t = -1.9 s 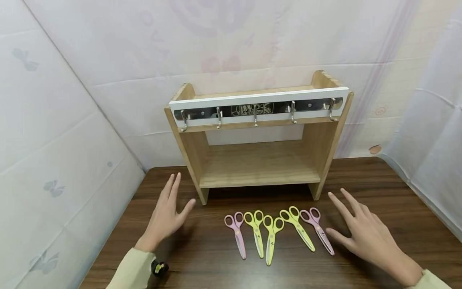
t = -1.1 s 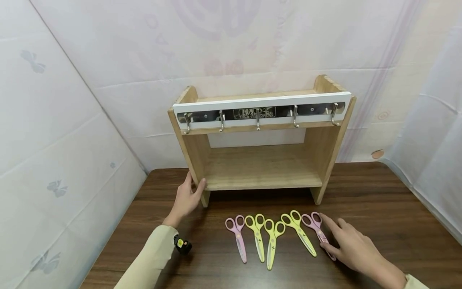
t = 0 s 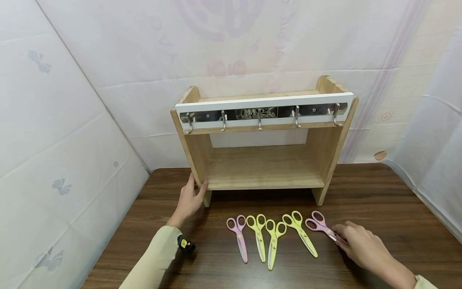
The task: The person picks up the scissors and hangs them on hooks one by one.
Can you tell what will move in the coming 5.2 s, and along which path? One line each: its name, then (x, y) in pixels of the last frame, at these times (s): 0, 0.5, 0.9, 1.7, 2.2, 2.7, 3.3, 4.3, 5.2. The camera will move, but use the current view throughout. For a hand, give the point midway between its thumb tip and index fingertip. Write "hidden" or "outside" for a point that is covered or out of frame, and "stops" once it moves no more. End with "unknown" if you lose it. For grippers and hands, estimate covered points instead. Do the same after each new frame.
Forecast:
pink scissors: (323, 227) (323, 226) (329, 203) (337, 156) (337, 140) (334, 139) (333, 141) (328, 142) (328, 142)
right hand: (328, 239) (334, 239) (339, 212) (344, 164) (339, 151) (335, 150) (333, 153) (327, 159) (327, 160)

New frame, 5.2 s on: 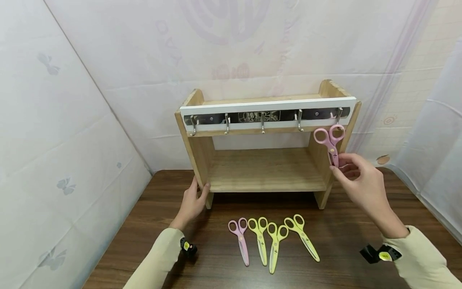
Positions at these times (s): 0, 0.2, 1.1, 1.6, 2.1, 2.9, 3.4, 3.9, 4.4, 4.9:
yellow scissors: (301, 234) (301, 234) (301, 234) (301, 234) (301, 234) (303, 233) (304, 229) (305, 226) (304, 227) (307, 215)
right hand: (329, 164) (333, 165) (315, 203) (304, 222) (298, 233) (300, 238) (305, 239) (306, 236) (308, 238) (312, 225)

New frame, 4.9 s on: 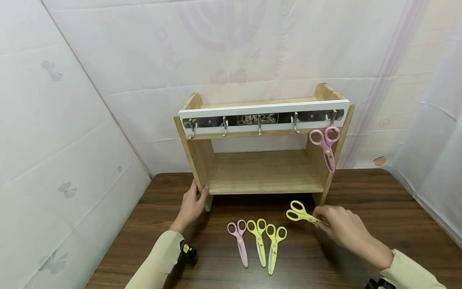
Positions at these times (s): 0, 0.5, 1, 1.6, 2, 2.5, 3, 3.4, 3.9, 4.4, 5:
yellow scissors: (304, 215) (305, 188) (301, 170) (297, 146) (294, 144) (292, 147) stops
right hand: (310, 225) (313, 198) (308, 179) (301, 159) (295, 158) (295, 161) (296, 163) (295, 166) (291, 168) (291, 167) (297, 177)

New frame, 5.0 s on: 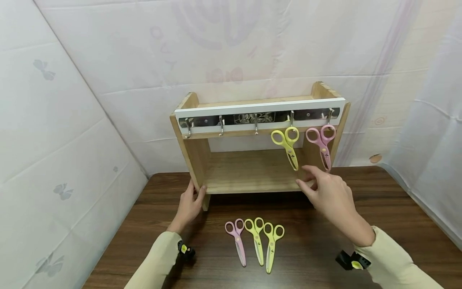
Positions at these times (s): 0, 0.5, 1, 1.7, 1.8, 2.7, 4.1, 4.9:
right hand: (294, 176) (272, 215) (261, 241) (259, 252) (259, 252) (270, 252) (284, 247) (286, 245)

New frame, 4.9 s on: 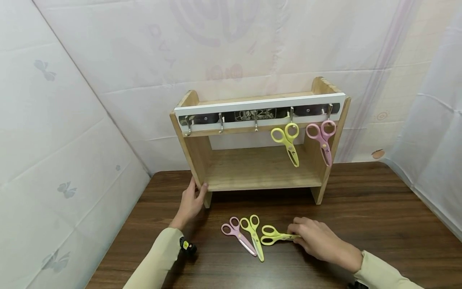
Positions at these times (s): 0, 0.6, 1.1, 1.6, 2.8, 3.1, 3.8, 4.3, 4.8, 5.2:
yellow scissors: (279, 236) (279, 211) (273, 189) (262, 167) (259, 146) (261, 146) (257, 146) stops
right hand: (287, 241) (287, 213) (281, 190) (272, 173) (264, 163) (264, 165) (259, 166) (258, 167) (258, 167) (259, 170)

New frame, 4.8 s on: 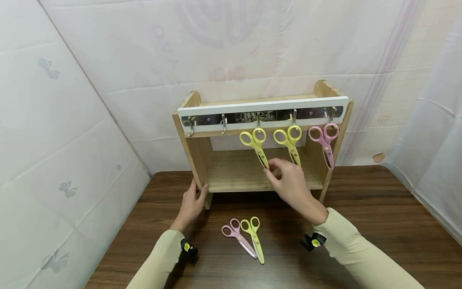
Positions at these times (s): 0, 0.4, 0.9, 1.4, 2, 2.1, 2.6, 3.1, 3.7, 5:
yellow scissors: (254, 236) (254, 236) (254, 236) (254, 236) (254, 236) (254, 236) (254, 237) (254, 237) (255, 236) (269, 230)
right hand: (260, 169) (261, 172) (256, 214) (248, 235) (244, 242) (245, 242) (245, 242) (245, 242) (252, 239) (276, 239)

